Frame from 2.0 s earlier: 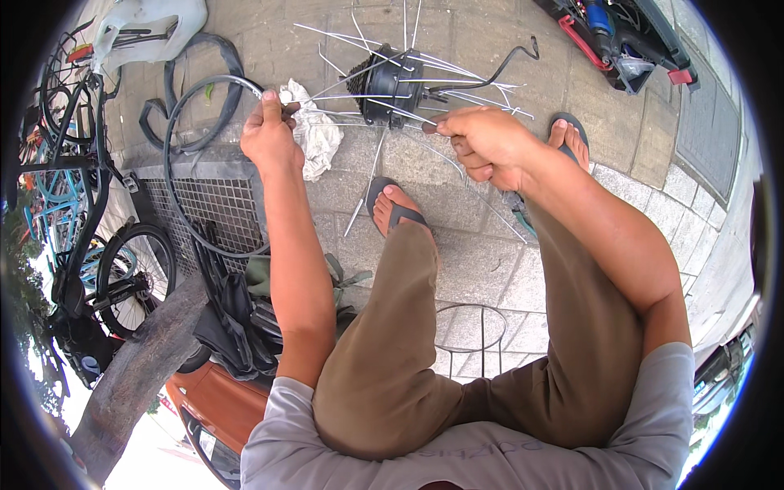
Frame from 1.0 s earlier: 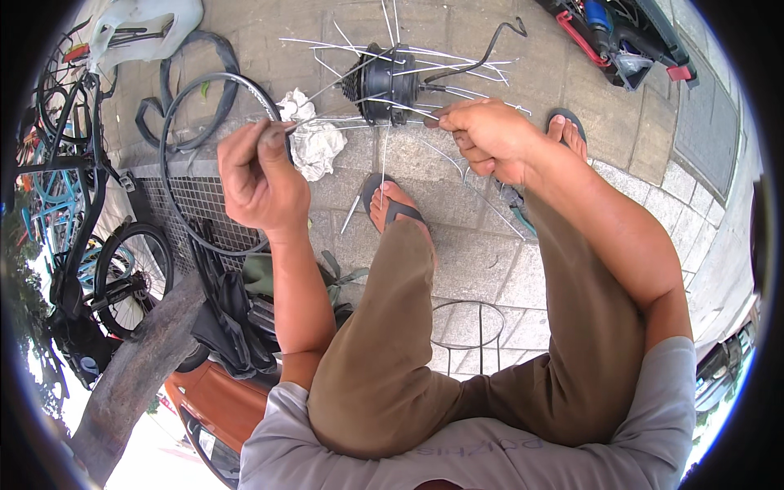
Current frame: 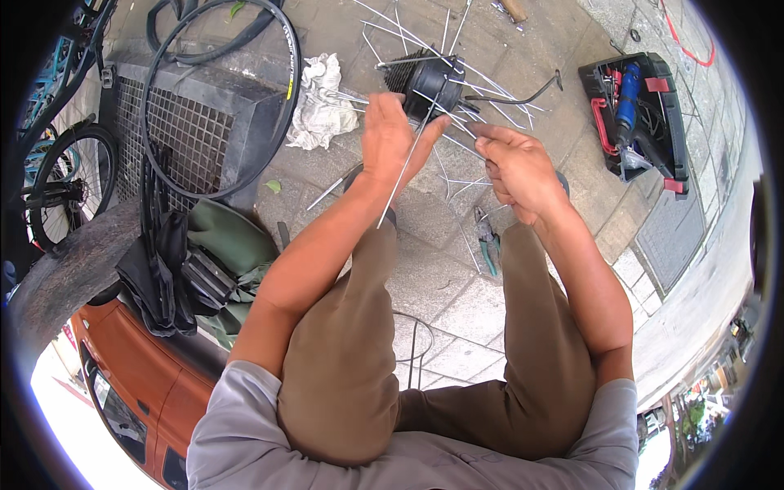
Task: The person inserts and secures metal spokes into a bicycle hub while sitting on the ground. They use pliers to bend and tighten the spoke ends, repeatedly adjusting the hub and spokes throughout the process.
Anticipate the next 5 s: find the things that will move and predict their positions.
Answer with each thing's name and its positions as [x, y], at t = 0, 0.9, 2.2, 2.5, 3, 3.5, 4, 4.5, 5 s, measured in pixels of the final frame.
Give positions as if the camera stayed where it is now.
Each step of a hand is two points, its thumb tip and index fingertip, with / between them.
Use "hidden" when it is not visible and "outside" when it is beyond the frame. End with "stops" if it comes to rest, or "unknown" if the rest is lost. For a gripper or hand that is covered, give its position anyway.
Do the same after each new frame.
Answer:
metal spoke: [448, 115] [462, 114] [416, 94] [417, 94] [414, 93] [395, 85] [340, 80] hidden hidden
left hand: [443, 123]/[401, 98] [449, 121]/[416, 101] [386, 79]/[392, 83] [387, 75]/[390, 79] [382, 70]/[384, 78] [344, 60]/[346, 67] [277, 69]/[275, 75] [273, 140]/[272, 146] [348, 140]/[342, 138]
right hand: [479, 141]/[470, 132] [497, 125]/[480, 119] [452, 110]/[456, 114] [454, 110]/[458, 117] [458, 107]/[455, 111] [460, 108]/[458, 121] [471, 154]/[468, 165] [544, 170]/[541, 161] [530, 196]/[524, 186]

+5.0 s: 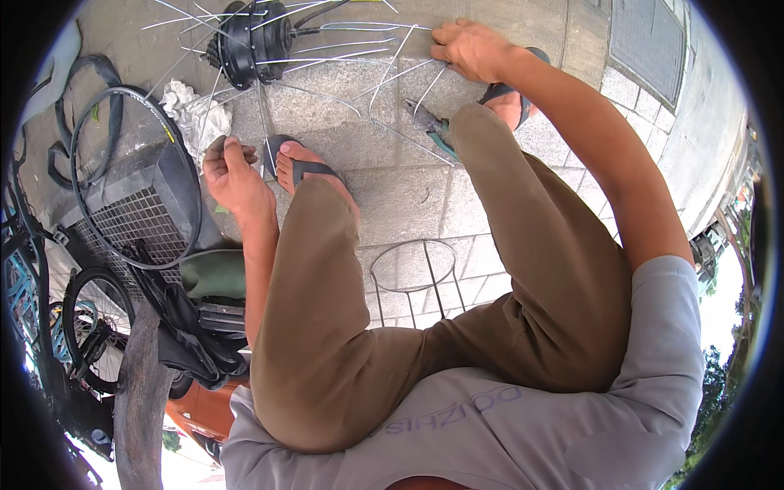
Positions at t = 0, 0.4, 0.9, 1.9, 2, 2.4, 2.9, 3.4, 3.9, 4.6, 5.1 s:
metal spoke: hidden hidden hidden [463, 16] [466, 15] [410, 20] [307, 45] [271, 21] [262, 17] [262, 22] [264, 12]
left hand: [228, 140]/[225, 141] [234, 130]/[232, 131] [240, 126]/[237, 126] [253, 45]/[200, 54] [262, 45]/[206, 51] [263, 62]/[218, 60] [270, 79]/[217, 79] [261, 71]/[210, 65] [265, 71]/[212, 55] [269, 45]/[221, 49] [268, 43]/[225, 42]
right hand: [454, 61]/[441, 56] [453, 67]/[443, 66] [449, 69]/[440, 67] [488, 34]/[470, 27] [486, 33]/[470, 23] [462, 38]/[442, 30] [363, 42]/[339, 38] [336, 16]/[315, 17] [323, 8]/[294, 15] [329, 7]/[306, 15] outside/[313, 5]

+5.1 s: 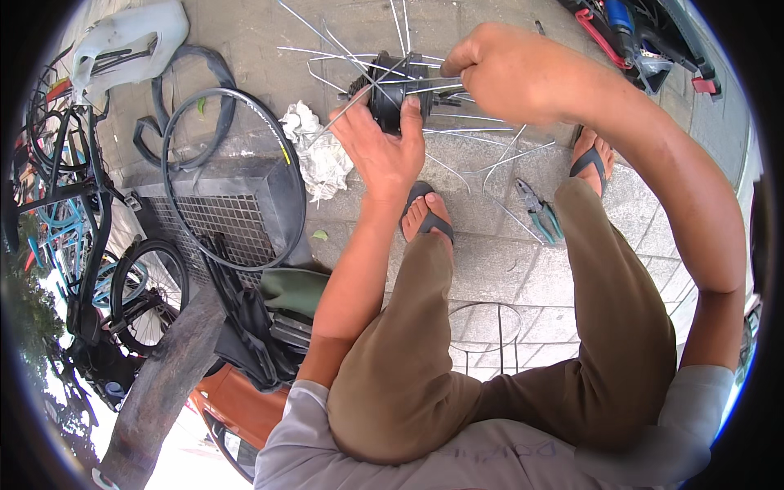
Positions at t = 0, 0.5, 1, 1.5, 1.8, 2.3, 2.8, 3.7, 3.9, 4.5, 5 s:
metal spoke: [423, 81] [413, 79] [437, 77] [420, 63] [428, 71] [439, 74] [436, 72] [450, 74] [448, 69] [438, 81] [440, 82]
left hand: [413, 104]/[370, 90] [419, 102]/[377, 87] [426, 96]/[382, 79] [421, 97]/[378, 81] [422, 99]/[379, 83] [427, 96]/[385, 79] [425, 94]/[380, 75] [431, 96]/[385, 78] [424, 98]/[379, 83] stops
right hand: [480, 81]/[465, 85] [479, 71]/[454, 70] [482, 71]/[465, 78] [463, 49]/[450, 56] [469, 57]/[459, 63] [475, 66]/[462, 76] [472, 63]/[462, 71] [478, 62]/[465, 70] [478, 59]/[470, 61] [488, 76]/[470, 70] [486, 76]/[468, 73]

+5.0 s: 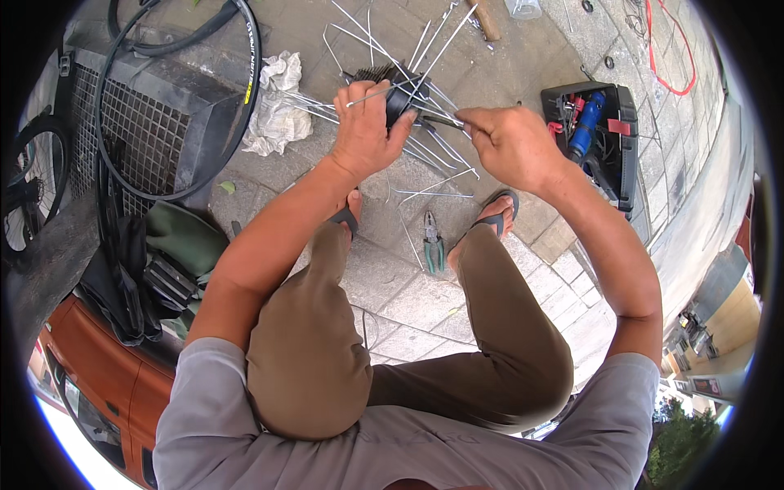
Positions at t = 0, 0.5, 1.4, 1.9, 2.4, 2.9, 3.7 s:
white rag: [277, 107] [277, 107] [277, 107] [261, 159] [390, 183] [227, 170] [529, 141]
left hand: [410, 117]/[388, 83] [414, 119]/[394, 85] [397, 124]/[371, 92] [239, 208]/[235, 199] [368, 221]/[368, 208] [178, 142]/[189, 141] [410, 133]/[386, 106]
right hand: [476, 134]/[463, 122] [486, 144]/[467, 123] [484, 146]/[466, 121] [505, 191]/[524, 156] [384, 179]/[368, 184] [256, 222]/[253, 202] [505, 146]/[512, 128]

